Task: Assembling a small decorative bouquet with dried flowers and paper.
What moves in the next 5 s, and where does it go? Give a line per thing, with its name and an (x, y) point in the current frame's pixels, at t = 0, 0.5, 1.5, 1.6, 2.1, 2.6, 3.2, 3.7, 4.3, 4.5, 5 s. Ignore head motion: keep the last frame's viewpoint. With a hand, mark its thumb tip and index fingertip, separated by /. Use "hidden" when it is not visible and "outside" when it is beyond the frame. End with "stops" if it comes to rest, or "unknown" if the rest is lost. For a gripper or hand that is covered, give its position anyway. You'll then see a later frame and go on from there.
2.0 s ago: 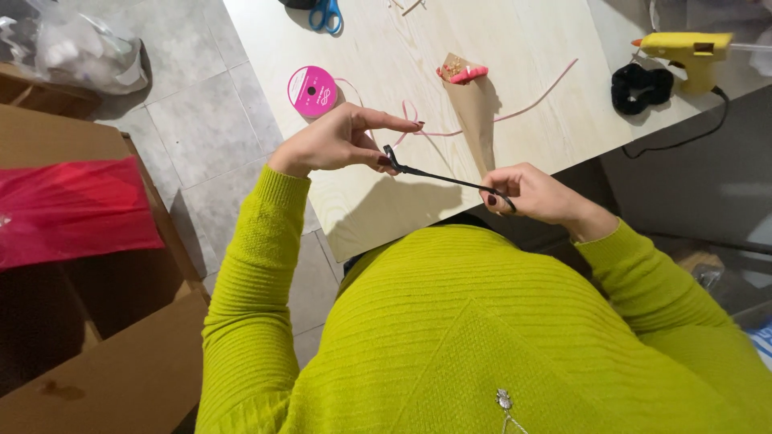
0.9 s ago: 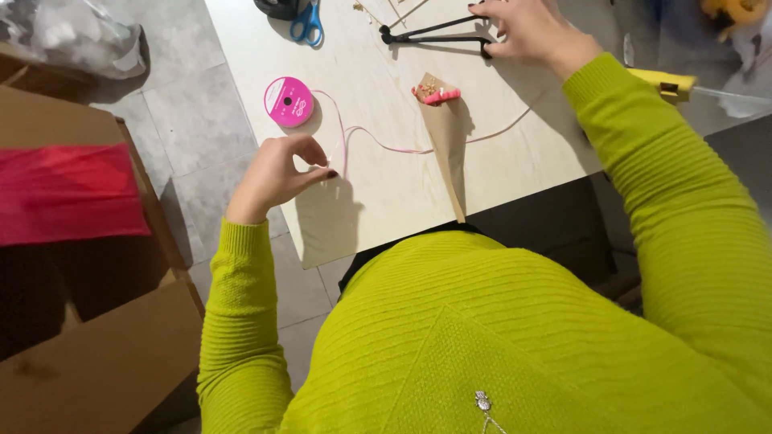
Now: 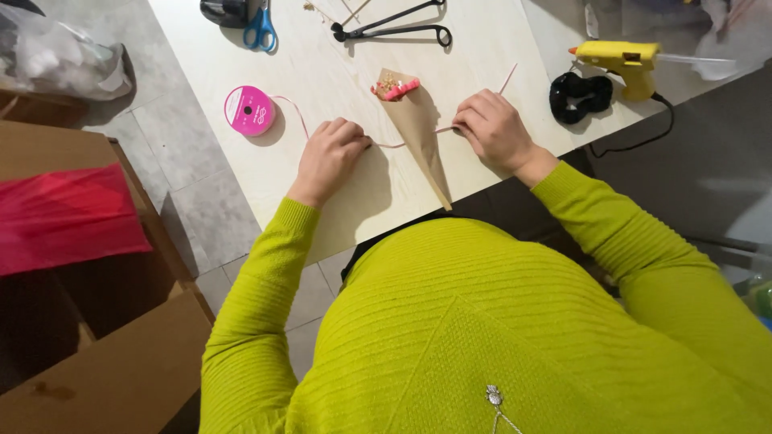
cut piece of pink ribbon: (402, 145) (403, 144) (383, 135) (383, 136) (389, 135) (417, 110) (412, 106) (417, 118) (418, 119) (411, 115) (411, 113)
left hand: (361, 149)/(367, 146) (396, 158)/(393, 147) (337, 148)/(339, 145) (336, 149)/(336, 146) (340, 140)/(346, 133) (431, 104)/(421, 84) (407, 125)/(413, 103) (415, 136)/(412, 131) (407, 125)/(408, 117) (407, 124)/(408, 115) (401, 110)/(397, 110)
right hand: (454, 130)/(461, 127) (448, 135)/(452, 131) (455, 125)/(458, 119) (456, 126)/(456, 120) (459, 119)/(458, 112) (408, 118)/(408, 116) (411, 125)/(406, 117) (429, 121)/(421, 113) (440, 108)/(438, 105) (427, 110)/(428, 107) (415, 155)/(412, 145)

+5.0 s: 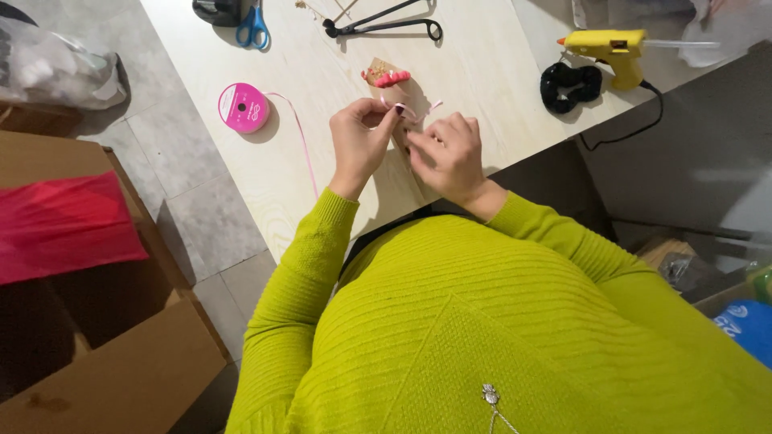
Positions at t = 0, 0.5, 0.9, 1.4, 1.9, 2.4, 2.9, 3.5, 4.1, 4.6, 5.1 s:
cut piece of pink ribbon: (405, 111) (405, 101) (410, 116) (407, 113) (410, 126) (403, 136) (402, 144) (413, 138) (412, 136) (415, 134) (433, 118)
left hand: (396, 108)/(391, 108) (396, 108)/(392, 117) (400, 119)/(389, 123) (406, 124)/(394, 128) (395, 118)/(395, 120) (351, 140)/(344, 144) (343, 140)/(315, 112) (384, 150)/(387, 146) (383, 150)/(387, 147) (389, 148)/(391, 143) (411, 130)/(406, 113)
right hand: (411, 153)/(408, 143) (414, 135)/(411, 108) (416, 113)/(430, 120) (416, 132)/(426, 137) (431, 129)/(435, 107) (440, 134)/(451, 134) (468, 124)/(473, 107) (442, 130)/(445, 128) (445, 127)/(451, 127) (445, 126)/(444, 121) (425, 117)/(426, 114)

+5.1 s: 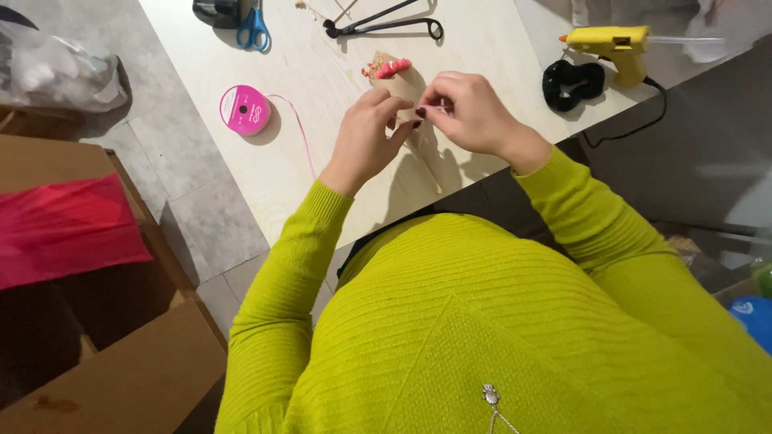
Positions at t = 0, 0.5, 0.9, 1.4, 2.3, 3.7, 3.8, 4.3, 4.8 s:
cut piece of pink ribbon: (434, 111) (404, 106) (396, 113) (400, 116) (401, 113) (411, 120) (410, 121) (411, 132) (411, 133)
brown paper cone bouquet with pink flower: (407, 111) (397, 103) (396, 102) (399, 96) (400, 96) (411, 108) stops
left hand: (412, 123)/(407, 106) (398, 106)/(403, 104) (380, 107)/(374, 107) (396, 117)/(392, 117) (394, 119)/(395, 113) (395, 124)/(386, 125) (390, 124)/(380, 125) (368, 131)/(375, 106) (392, 139)/(393, 133)
right hand: (426, 110)/(427, 107) (411, 111)/(402, 106) (408, 111)/(404, 112) (407, 116)/(402, 112) (410, 115)/(406, 111) (429, 123)/(429, 117) (435, 122)/(435, 119) (455, 114)/(447, 102) (427, 139)/(434, 128)

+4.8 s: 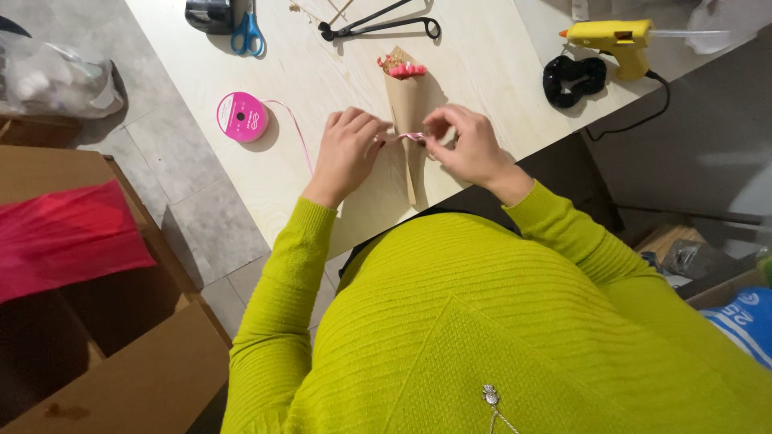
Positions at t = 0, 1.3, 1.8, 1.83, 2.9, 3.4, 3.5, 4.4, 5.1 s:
cut piece of pink ribbon: (405, 136) (403, 137) (408, 133) (408, 133) (418, 132) (404, 138) (397, 133) (407, 139) (420, 143)
left hand: (387, 143)/(388, 137) (383, 128)/(391, 138) (388, 131)/(394, 143) (386, 134)/(393, 142) (375, 144)/(379, 138) (367, 153)/(369, 148) (351, 153)/(355, 146) (410, 151)/(403, 139) (356, 150)/(345, 152)
right hand: (423, 142)/(429, 131) (424, 135)/(421, 128) (421, 125)/(423, 128) (421, 124)/(422, 128) (435, 130)/(436, 110) (447, 125)/(445, 107) (465, 119)/(462, 102) (420, 142)/(423, 134) (509, 114)/(508, 104)

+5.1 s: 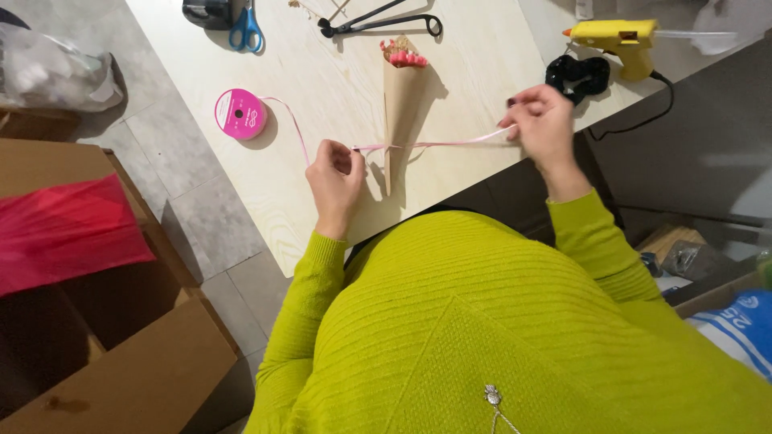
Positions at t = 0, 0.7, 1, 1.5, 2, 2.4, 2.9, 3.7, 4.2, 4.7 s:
cut piece of pink ribbon: (420, 145) (403, 156) (441, 126) (433, 126) (411, 137) (466, 106) (448, 86) (462, 78) (455, 71) (470, 43)
brown paper cone bouquet with pink flower: (399, 106) (418, 103) (418, 103) (418, 103) (418, 103) (418, 103) (417, 89) (395, 99) (397, 98) (390, 106)
left hand: (356, 151)/(346, 153) (393, 162)/(393, 156) (375, 170)/(375, 164) (361, 148)/(371, 151) (383, 134)/(394, 137) (384, 142)/(383, 136) (426, 112)/(399, 83) (422, 103)/(355, 63) (447, 129)/(347, 50) (413, 129)/(350, 35)
right hand: (508, 115)/(508, 105) (409, 158)/(409, 150) (496, 91)/(492, 85) (516, 99)/(510, 92) (421, 143)/(415, 141) (484, 106)/(478, 113) (450, 86)/(442, 84) (460, 129)/(472, 130) (457, 119)/(468, 119) (483, 103)/(485, 86)

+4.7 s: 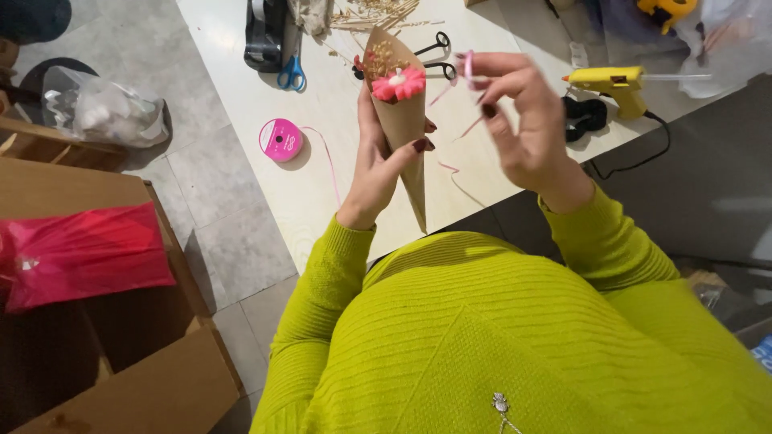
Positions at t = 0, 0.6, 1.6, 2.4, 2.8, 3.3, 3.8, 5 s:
cut piece of pink ribbon: (468, 70) (444, 156) hidden (442, 151) (481, 150) (529, 116) (451, 140) (456, 170)
brown paper cone bouquet with pink flower: (402, 123) (358, 128) (373, 131) (379, 133) (378, 137) (382, 145) (376, 148) (376, 148)
left hand: (420, 147)/(370, 71) (389, 113)/(342, 93) (400, 123)/(351, 92) (408, 126)/(364, 94) (401, 138)/(356, 112) (401, 151)/(357, 123) (418, 134)/(431, 116) (421, 167)/(434, 167)
right hand: (479, 117)/(481, 104) (407, 200)/(405, 189) (406, 190)/(403, 175) (403, 199)/(407, 183) (506, 134)/(497, 115) (538, 90)/(533, 70) (457, 122)/(407, 111) (477, 143)/(463, 124)

